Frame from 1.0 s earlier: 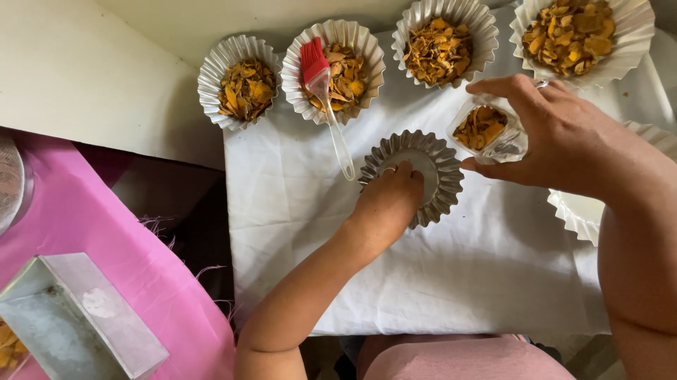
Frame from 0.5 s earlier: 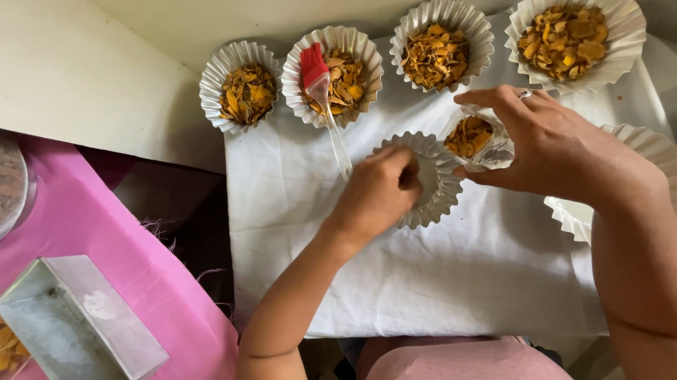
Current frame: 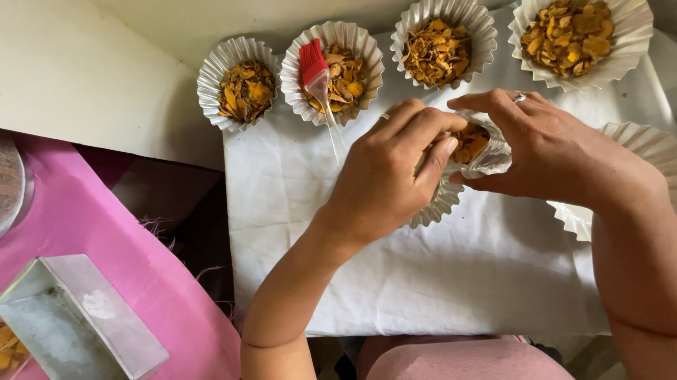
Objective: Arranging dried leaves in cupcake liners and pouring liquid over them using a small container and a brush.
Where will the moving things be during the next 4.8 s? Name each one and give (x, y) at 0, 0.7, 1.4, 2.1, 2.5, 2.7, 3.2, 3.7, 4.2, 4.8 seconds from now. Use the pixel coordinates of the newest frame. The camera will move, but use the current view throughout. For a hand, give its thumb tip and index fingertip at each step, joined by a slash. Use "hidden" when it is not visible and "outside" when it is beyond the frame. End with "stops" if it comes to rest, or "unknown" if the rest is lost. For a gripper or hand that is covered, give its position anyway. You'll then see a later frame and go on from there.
small clear plastic bag of dried orange leaves: (478, 145) (476, 141) (475, 142) (470, 149) (458, 145) (458, 148) (460, 171) (467, 163) (470, 151) (469, 162)
left hand: (451, 140)/(463, 123) (384, 191)/(403, 172) (393, 185)/(406, 179) (452, 146)/(442, 143) (468, 176)/(448, 134) (465, 172)/(456, 135) (445, 186)/(449, 145) (453, 179)/(456, 152) (453, 171)/(445, 146) (452, 168)/(427, 123)
right hand: (463, 185)/(457, 105) (464, 184)/(463, 102) (464, 184)/(459, 104) (455, 190)/(450, 105) (456, 155)/(462, 101) (456, 153)/(459, 105) (474, 149)/(432, 133) (476, 131)/(456, 130) (494, 121)/(464, 114) (479, 135)/(459, 136)

